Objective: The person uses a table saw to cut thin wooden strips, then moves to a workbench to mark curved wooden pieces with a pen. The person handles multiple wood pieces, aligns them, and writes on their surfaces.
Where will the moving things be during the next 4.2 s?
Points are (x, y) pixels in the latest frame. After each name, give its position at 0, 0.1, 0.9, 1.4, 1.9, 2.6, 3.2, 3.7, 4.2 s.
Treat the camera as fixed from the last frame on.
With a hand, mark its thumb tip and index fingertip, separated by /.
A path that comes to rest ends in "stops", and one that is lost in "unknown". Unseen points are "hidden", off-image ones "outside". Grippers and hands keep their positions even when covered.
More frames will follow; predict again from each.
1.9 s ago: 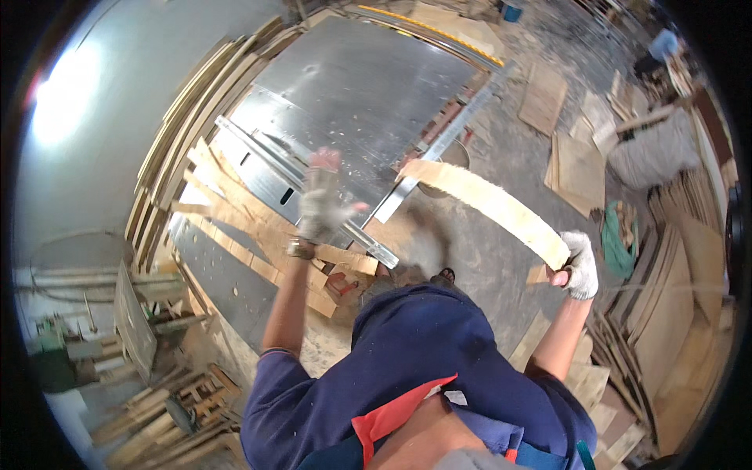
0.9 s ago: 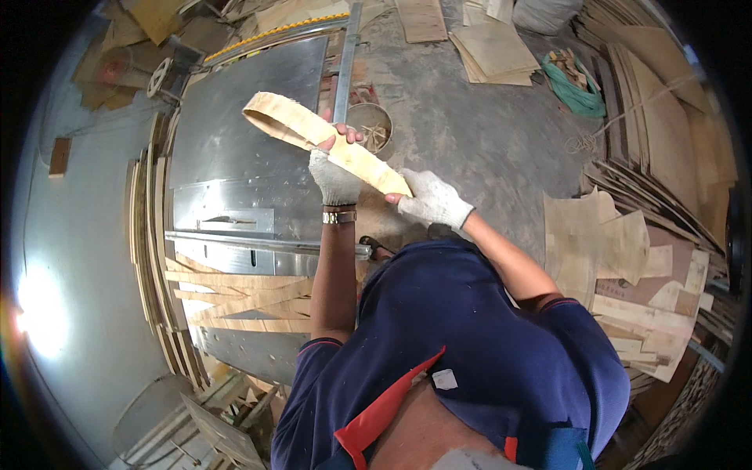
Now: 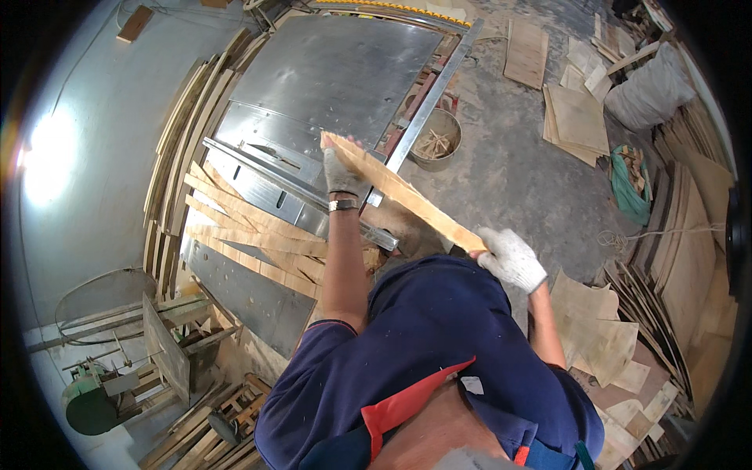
thin flexible wood offcut strip: (402, 194) (412, 199) (482, 168) (458, 234) (431, 199) (453, 125) (451, 121) (477, 167) (443, 135)
left hand: (323, 137)/(342, 136) (321, 137)/(335, 138) (441, 188)/(451, 189) (428, 190)/(438, 200) (435, 159)/(434, 176) (418, 121)/(418, 107) (436, 111)/(420, 115) (450, 156)/(433, 162) (446, 267)/(436, 269)
right hand: (477, 256)/(478, 238) (491, 263)/(493, 247) (481, 214)/(490, 210) (481, 254)/(487, 243) (469, 222)/(475, 209) (465, 142)/(462, 111) (472, 125)/(464, 113) (482, 164)/(481, 167) (447, 143)/(452, 150)

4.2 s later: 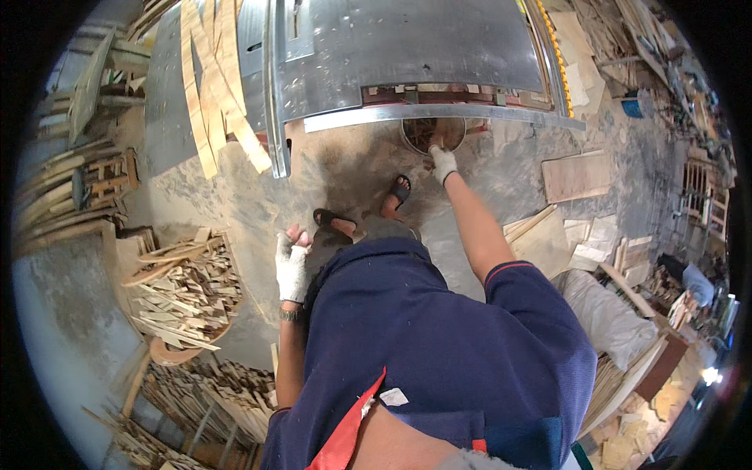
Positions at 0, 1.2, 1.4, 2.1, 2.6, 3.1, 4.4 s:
bundle of thin wooden strips: (215, 82) (215, 82) (215, 82) (215, 82) (215, 82) (203, 72) (205, 67)
left hand: (300, 236)/(296, 226) (351, 263)/(333, 267) (350, 262)/(332, 264) (347, 265)/(330, 265) (347, 259)/(331, 259) (224, 167)/(210, 166) (212, 135)/(216, 134)
right hand: (432, 145)/(430, 153) (354, 103)/(348, 76) (343, 89)/(329, 66) (324, 86)/(318, 60) (364, 181)/(374, 173) (264, 158)/(270, 130) (230, 134)/(236, 112)

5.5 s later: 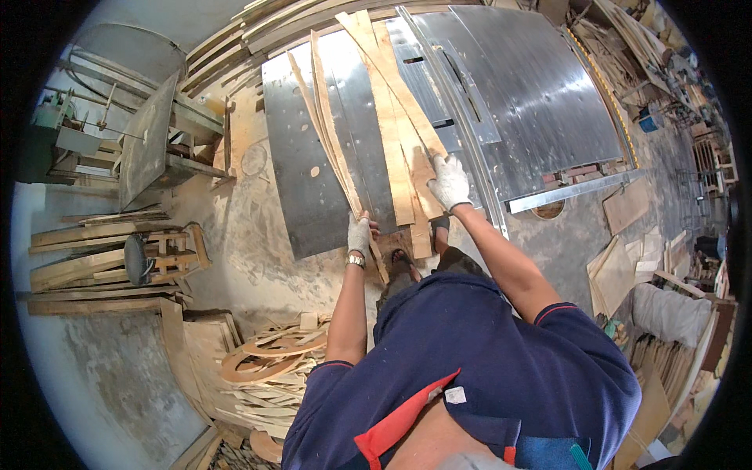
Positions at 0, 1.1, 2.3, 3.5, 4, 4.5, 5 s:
bundle of thin wooden strips: (376, 132) (364, 135) (360, 135) (450, 245) (553, 287) (617, 223) (661, 236)
left hand: (366, 211)/(367, 216) (367, 216)/(365, 212) (369, 215)/(372, 215) (401, 246)/(397, 241) (484, 207)/(492, 204) (628, 188)/(625, 184) (665, 202)/(665, 213)
right hand: (431, 184)/(438, 159) (398, 213)/(410, 182) (408, 231)/(422, 193) (506, 329)/(502, 314) (560, 347)/(563, 336) (606, 334)/(611, 323) (620, 333)/(620, 330)

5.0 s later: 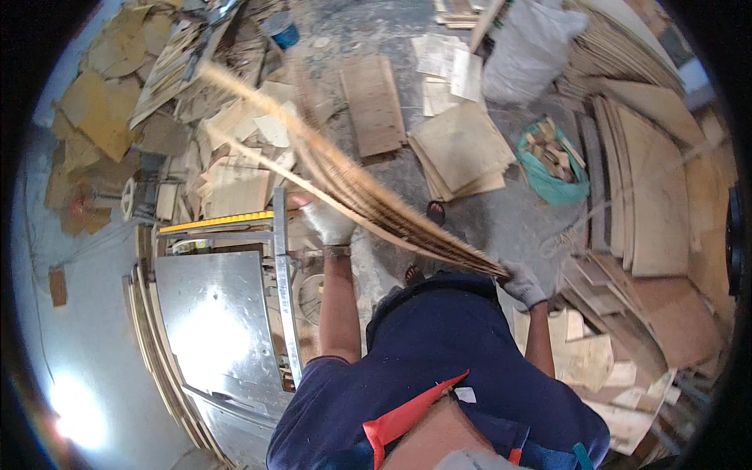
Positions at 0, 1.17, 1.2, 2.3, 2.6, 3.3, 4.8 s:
bundle of thin wooden strips: (353, 194) (317, 50) (316, 50) outside outside outside outside
left hand: (288, 207)/(319, 174) (275, 85)/(298, 80) (275, 85)/(299, 78) (301, 10)/(312, 6) outside outside outside
right hand: (496, 277)/(495, 269) (438, 22)/(430, 17) (436, 20)/(428, 15) outside outside outside outside

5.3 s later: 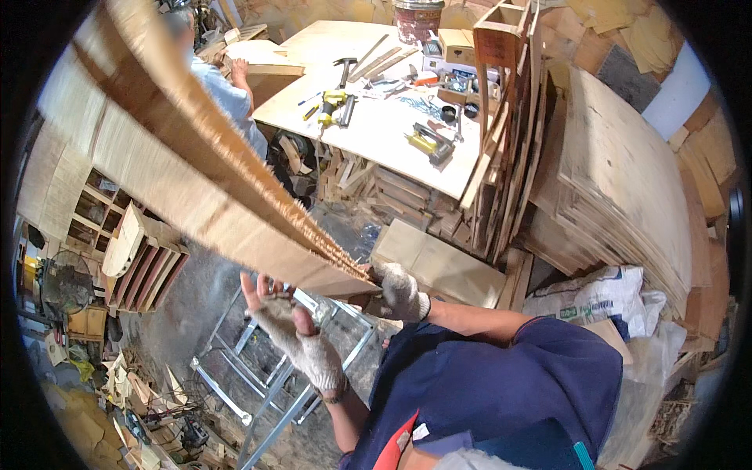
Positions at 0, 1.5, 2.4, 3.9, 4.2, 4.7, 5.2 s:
bundle of thin wooden strips: (217, 194) (460, 95) (454, 89) stops
left hand: (296, 310)/(249, 286) (297, 276)/(282, 284) (339, 330)/(330, 330) outside outside outside outside
right hand: (353, 302)/(356, 275) (460, 74)/(473, 82) (366, 170)/(366, 161) (371, 437)/(372, 433) (348, 452)/(344, 441) (326, 456)/(328, 447) outside

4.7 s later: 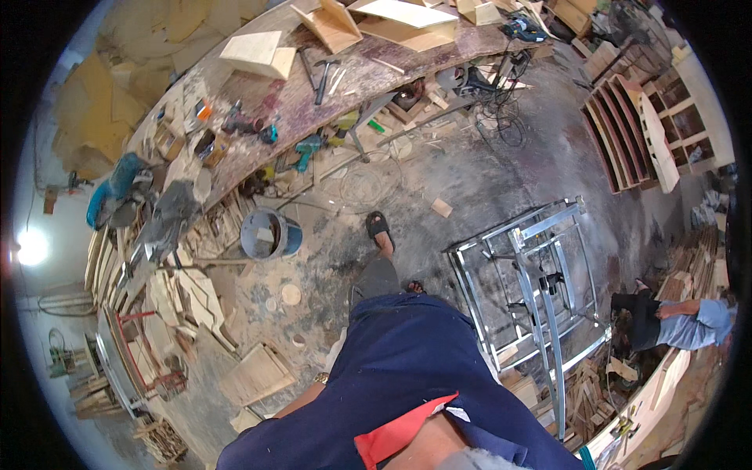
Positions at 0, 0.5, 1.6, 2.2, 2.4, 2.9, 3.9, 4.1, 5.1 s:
long angled plywood box: (405, 21) (405, 21) (405, 21) (405, 21) (405, 21) (405, 21) (406, 17) (453, 14) (416, 7)
medium angled plywood box: (329, 23) (329, 23) (329, 23) (329, 23) (329, 23) (329, 23) (339, 29) (369, 25) hidden
left hand: (359, 347)/(359, 340) (328, 303)/(330, 296) (426, 100)/(437, 85) (465, 81)/(471, 73) (458, 69)/(464, 61) (389, 29)/(385, 28) (317, 31)/(321, 34) (360, 33)/(356, 38) (372, 70)/(361, 66)
right hand: (469, 351)/(472, 351) (449, 296)/(450, 300) (438, 168)/(444, 172) (492, 128)/(496, 131) (486, 120)/(490, 122) (460, 89)/(467, 93) (442, 33)/(441, 35) (508, 38)/(500, 40) (473, 8)/(467, 12)

